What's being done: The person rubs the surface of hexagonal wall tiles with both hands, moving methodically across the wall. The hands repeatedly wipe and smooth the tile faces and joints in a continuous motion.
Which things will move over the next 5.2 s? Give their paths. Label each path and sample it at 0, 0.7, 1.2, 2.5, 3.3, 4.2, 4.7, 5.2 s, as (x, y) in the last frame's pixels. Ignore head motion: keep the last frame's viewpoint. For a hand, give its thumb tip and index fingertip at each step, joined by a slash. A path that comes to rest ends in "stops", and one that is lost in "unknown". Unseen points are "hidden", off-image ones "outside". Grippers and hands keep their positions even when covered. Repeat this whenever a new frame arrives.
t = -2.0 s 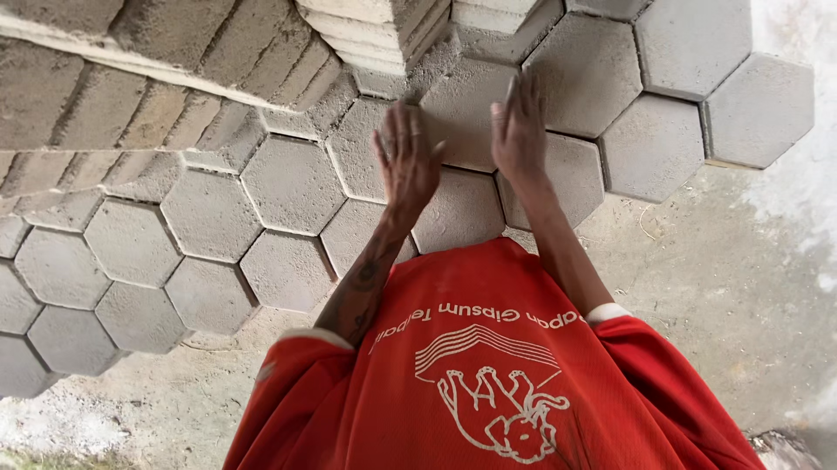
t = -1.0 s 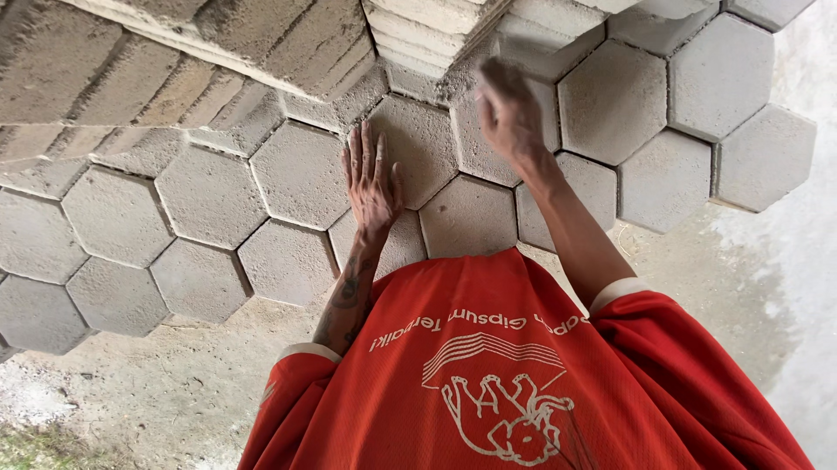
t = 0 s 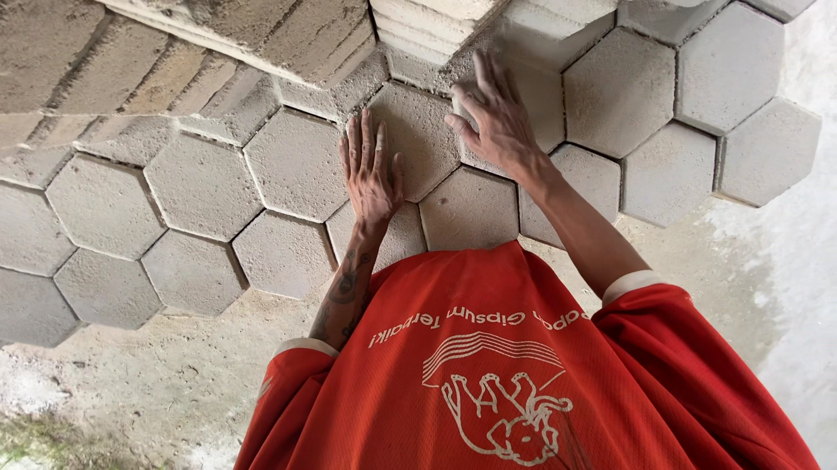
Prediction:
left hand: (398, 160)/(381, 127) (398, 160)/(383, 127) (400, 159)/(384, 127) (484, 178)/(451, 129) (484, 200)/(474, 147) (476, 179)/(455, 126) (360, 151)/(329, 126) (355, 155)/(325, 127)
right hand: (450, 120)/(454, 93) (478, 76)/(497, 37) (433, 128)/(425, 95) (503, 119)/(510, 87) (490, 125)/(512, 85) (506, 122)/(508, 90) (433, 103)/(471, 62) (366, 126)/(371, 89)

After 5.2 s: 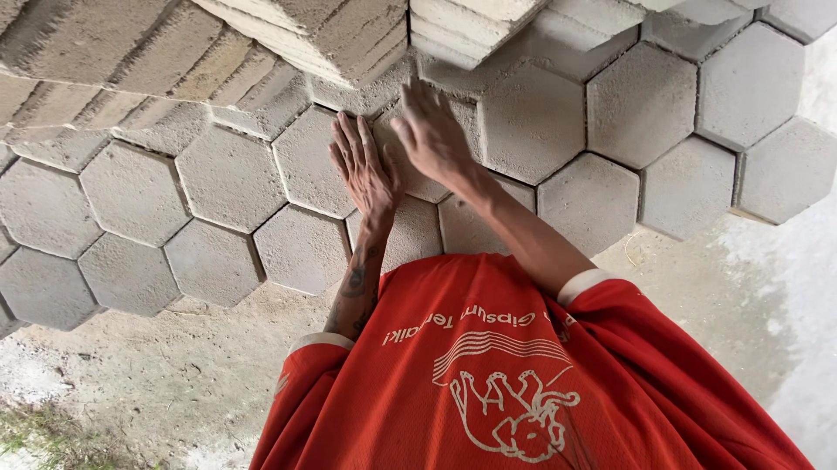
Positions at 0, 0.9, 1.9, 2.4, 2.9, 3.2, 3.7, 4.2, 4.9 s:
left hand: (383, 153)/(357, 124) (372, 196)/(344, 170) (354, 213)/(334, 191) (355, 214)/(335, 192) (358, 189)/(354, 156) (366, 183)/(359, 152) (363, 175)/(356, 144) (461, 191)/(428, 144) (470, 156)/(450, 114)
right hand: (397, 124)/(403, 89) (422, 185)/(425, 145) (453, 216)/(458, 220) (417, 209)/(458, 185) (395, 229)/(407, 187) (396, 218)/(412, 176) (422, 169)/(449, 132) (508, 158)/(507, 119) (490, 151)/(490, 119)

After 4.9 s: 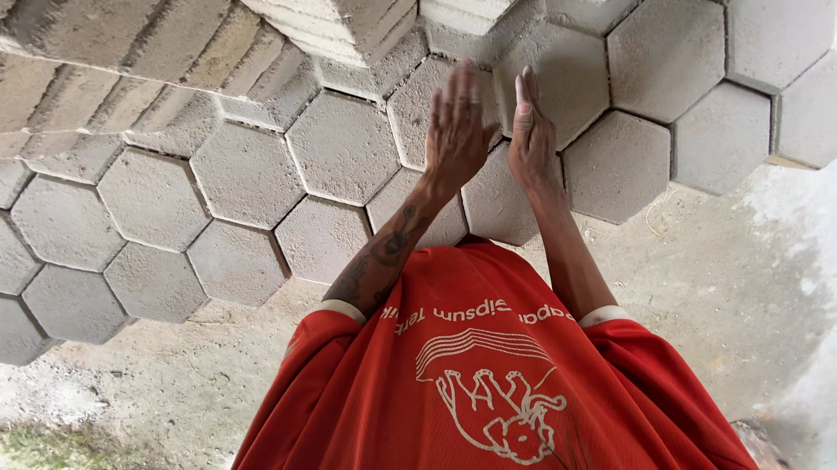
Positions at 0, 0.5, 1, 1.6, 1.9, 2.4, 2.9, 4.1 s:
left hand: (498, 127)/(475, 84) (405, 126)/(375, 92) (373, 144)/(351, 114) (372, 143)/(351, 113) stops
right hand: (525, 114)/(521, 82) (434, 98)/(461, 59) (407, 80)/(415, 42) (384, 116)/(376, 82) (390, 125)/(383, 86) (402, 107)/(419, 70) (390, 120)/(407, 71) (395, 163)/(411, 119)

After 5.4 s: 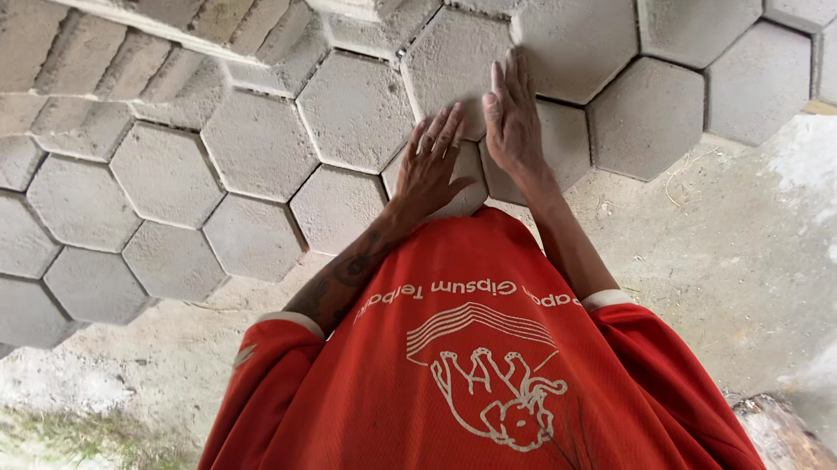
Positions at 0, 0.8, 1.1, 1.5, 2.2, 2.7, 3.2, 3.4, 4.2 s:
left hand: (476, 186)/(465, 125) (401, 143)/(351, 99) (365, 132)/(329, 97) (365, 130)/(330, 95) (363, 129)/(330, 95) (363, 128)/(331, 94) (362, 129)/(331, 95) (383, 136)/(350, 98) (440, 133)/(391, 86)
right hand: (492, 105)/(499, 65) (423, 47)/(434, 8) (377, 76)/(383, 40) (365, 85)/(382, 34) (386, 106)/(395, 60) (386, 106)/(392, 64) (381, 113)/(392, 71) (412, 95)/(416, 63) (429, 93)/(436, 60)

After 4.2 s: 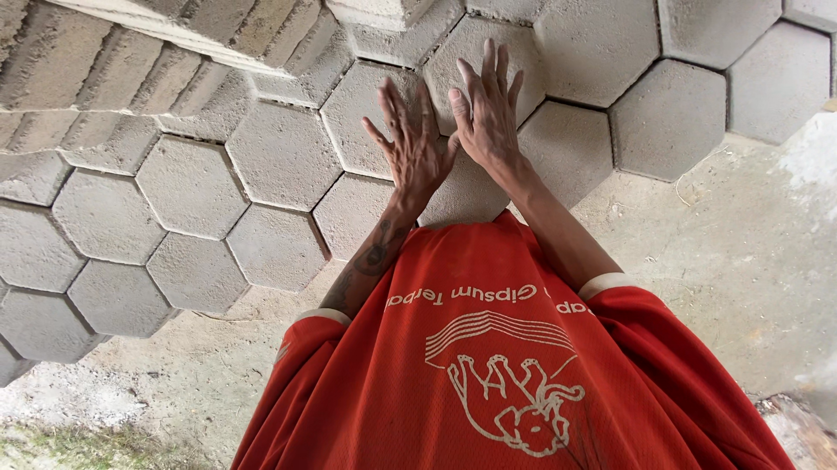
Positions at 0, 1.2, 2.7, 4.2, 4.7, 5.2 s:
left hand: (467, 136)/(419, 91) (424, 121)/(414, 82) (316, 146)/(290, 112) (312, 150)/(284, 126) (255, 171)/(233, 142) (253, 180)/(228, 154)
right hand: (456, 96)/(461, 64) (452, 102)/(456, 64) (418, 89)/(443, 45) (341, 201)/(341, 167) (335, 203)/(352, 175) (328, 118)/(365, 79)

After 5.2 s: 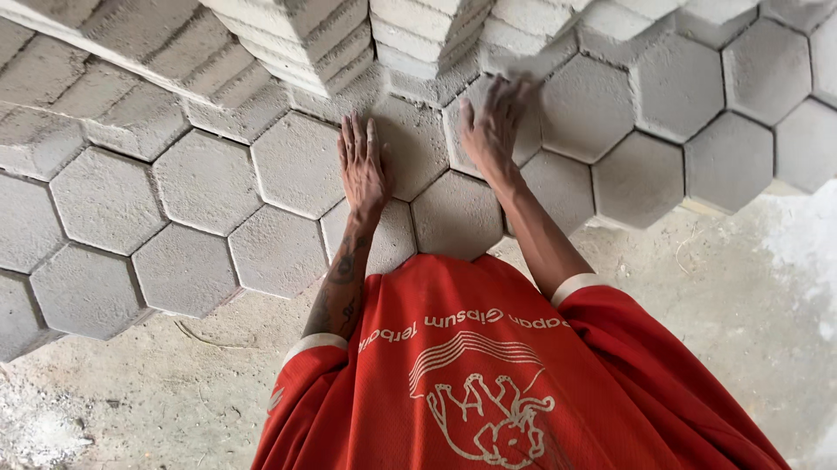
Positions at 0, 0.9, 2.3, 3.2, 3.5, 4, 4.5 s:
left hand: (386, 152)/(370, 125) (387, 135)/(372, 107) (386, 138)/(370, 110) stops
right hand: (466, 108)/(502, 81) (459, 87)/(459, 54) (445, 98)/(472, 66) (446, 101)/(454, 84) (439, 111)/(443, 103) (426, 132)/(434, 95) (396, 164)/(420, 125)

